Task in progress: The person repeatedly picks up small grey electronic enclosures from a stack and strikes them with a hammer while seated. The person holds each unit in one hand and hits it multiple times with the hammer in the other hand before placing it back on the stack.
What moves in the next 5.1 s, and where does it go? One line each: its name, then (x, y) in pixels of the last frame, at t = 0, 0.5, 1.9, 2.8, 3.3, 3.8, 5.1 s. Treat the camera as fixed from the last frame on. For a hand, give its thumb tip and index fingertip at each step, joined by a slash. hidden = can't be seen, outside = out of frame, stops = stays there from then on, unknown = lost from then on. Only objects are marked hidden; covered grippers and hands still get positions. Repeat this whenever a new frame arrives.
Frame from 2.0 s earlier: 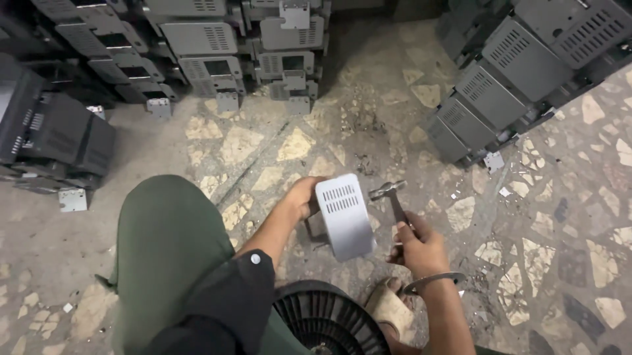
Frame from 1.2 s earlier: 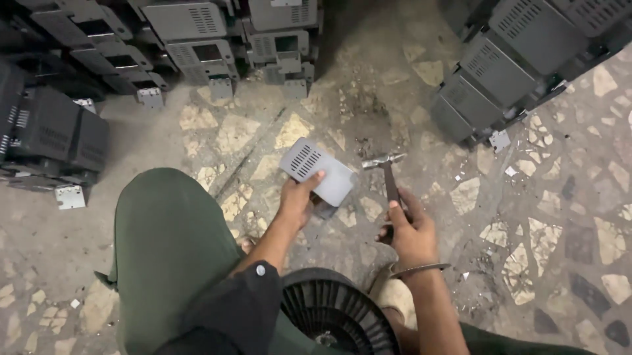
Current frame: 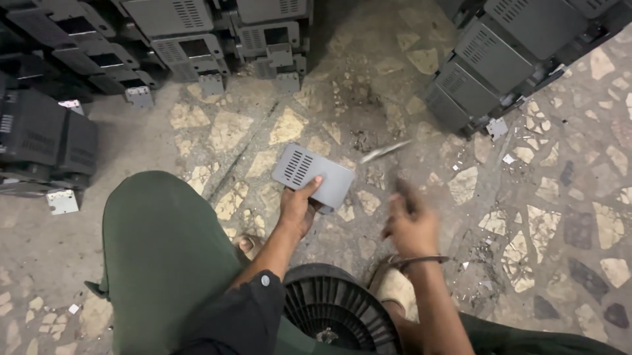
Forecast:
hammer with dark handle: (397, 177) (378, 192) (384, 187) (376, 191) (414, 141) (411, 141) (385, 167)
grey vented metal enclosure: (314, 177) (310, 180) (315, 175) (316, 177) (336, 183) (335, 182) (338, 177)
left hand: (319, 178)/(307, 172) (318, 179)/(306, 172) (320, 175)/(310, 168) (322, 178)/(311, 170) (339, 175)/(324, 181) stops
right hand: (404, 192)/(412, 179) (383, 208)/(388, 195) (382, 208)/(389, 194) (376, 210)/(384, 198) (418, 155)/(426, 145) (415, 154)/(419, 147) (388, 179)/(394, 173)

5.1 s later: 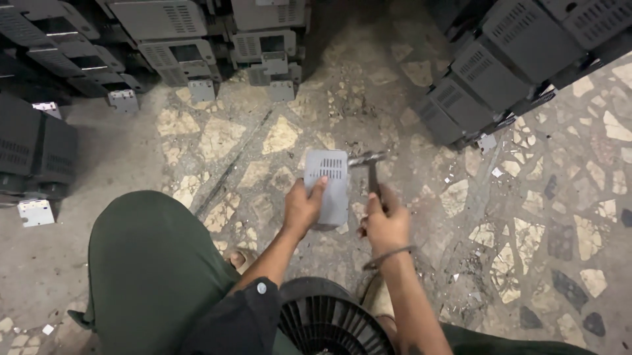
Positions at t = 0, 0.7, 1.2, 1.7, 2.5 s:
hammer with dark handle: (373, 178) (387, 141) (415, 167) (415, 167) (453, 161)
grey vented metal enclosure: (326, 187) (332, 186) (330, 182) (337, 157) (333, 145)
left hand: (327, 181)/(315, 190) (331, 178)/(318, 190) (291, 166)/(311, 176) (324, 144)/(316, 159) (236, 101)/(263, 100)
right hand: (376, 191)/(382, 184) (384, 159)/(385, 151) (415, 183)/(420, 175) (419, 184)/(416, 191) (429, 186)/(411, 174)

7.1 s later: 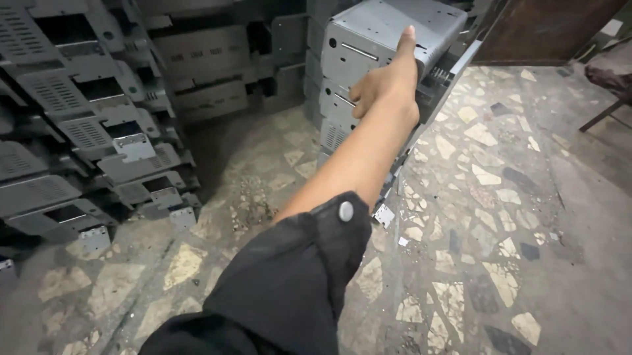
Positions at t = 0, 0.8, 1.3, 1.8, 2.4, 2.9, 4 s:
hammer with dark handle: hidden outside outside outside (288, 342) (285, 326) (261, 293)
grey vented metal enclosure: (393, 44) (281, 97) (186, 301) (209, 335) (211, 334) (195, 276) (152, 243)
left hand: (405, 29)/(369, 96) (210, 91)/(250, 58) (199, 317)/(142, 290) (195, 320)/(194, 332) (198, 321)/(204, 341) (186, 266)/(185, 267) (126, 240)/(145, 227)

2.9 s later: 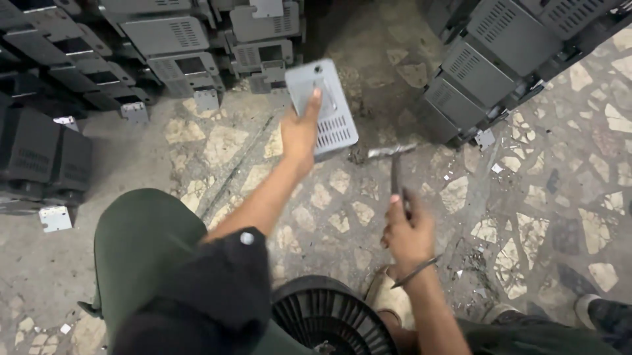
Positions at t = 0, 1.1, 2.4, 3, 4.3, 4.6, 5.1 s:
hammer with dark handle: (397, 176) (426, 114) (448, 113) (513, 65) (469, 83) (449, 88) (472, 54)
grey vented metal enclosure: (322, 108) (310, 48) (318, 28) (348, 93) (326, 91) (338, 93) (332, 83)
left hand: (324, 90)/(308, 102) (295, 32)/(301, 33) (302, 7)/(311, 11) (350, 93)/(346, 89) (330, 84)/(330, 89) (339, 78)/(337, 83) (321, 48)/(332, 62)
right hand: (399, 197)/(399, 192) (406, 156)/(440, 109) (404, 152)/(461, 107) (496, 112)/(528, 56) (469, 120)/(479, 82) (449, 116)/(456, 82) (472, 88)/(476, 44)

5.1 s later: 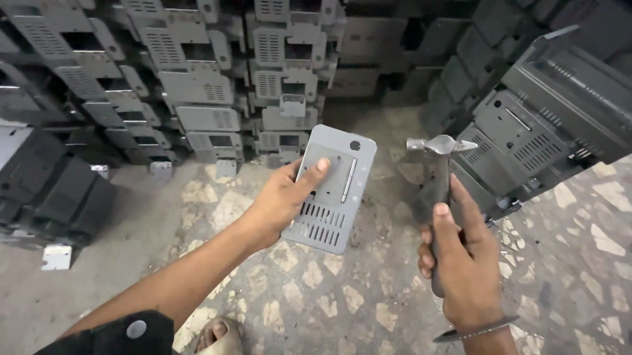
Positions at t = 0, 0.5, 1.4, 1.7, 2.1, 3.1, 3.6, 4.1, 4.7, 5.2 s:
hammer with dark handle: (441, 184) (472, 187) (465, 180) (457, 182) (500, 179) (477, 201) (501, 196) (538, 212) (569, 235) (429, 261)
grey vented metal enclosure: (330, 189) (358, 186) (354, 180) (350, 181) (350, 183) (362, 195) (358, 188) (354, 179) (366, 189) (347, 264)
left hand: (323, 166)/(333, 171) (356, 165)/(360, 171) (352, 157)/(348, 170) (351, 160)/(345, 170) (351, 158)/(347, 172) (361, 174)/(368, 181) (355, 167)/(362, 176) (349, 156)/(356, 166) (361, 169)/(364, 179) (333, 174)/(348, 186)
right hand: (440, 212)/(446, 176) (460, 221)/(485, 179) (459, 210)/(478, 176) (444, 211)/(466, 175) (488, 217)/(513, 177) (468, 239)/(492, 193) (471, 235)/(503, 188) (487, 245)/(550, 212) (504, 226)/(503, 234) (409, 280)/(412, 300)

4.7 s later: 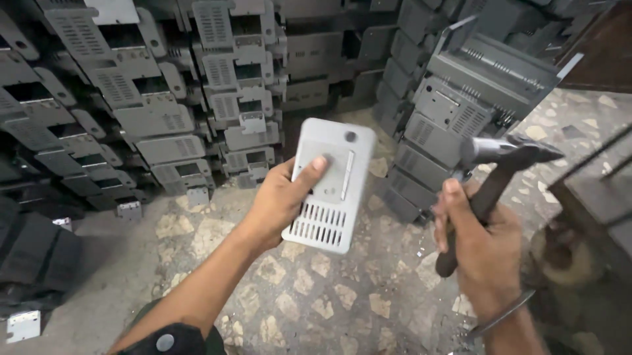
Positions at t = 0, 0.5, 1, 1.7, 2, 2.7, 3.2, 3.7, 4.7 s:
hammer with dark handle: (494, 185) (396, 237) (504, 225) (410, 213) (468, 211) (470, 204) (471, 222) (403, 213) (426, 206)
grey vented metal enclosure: (329, 185) (324, 254) (460, 150) (305, 160) (304, 159) (303, 156) (303, 160) (305, 156) (309, 156)
left hand: (319, 167)/(327, 178) (295, 175)/(312, 185) (320, 183)/(375, 181) (286, 145)/(295, 146) (285, 142)/(296, 145) (282, 138)/(293, 138) (281, 142)/(299, 143) (280, 139)/(300, 139) (296, 142)/(300, 137)
right hand: (446, 191)/(447, 198) (381, 257)/(389, 275) (511, 197)/(480, 185) (392, 214)/(394, 227) (418, 199)/(412, 225) (423, 202)/(421, 207) (410, 207)/(413, 196) (394, 217)/(397, 212) (400, 231)/(394, 218)

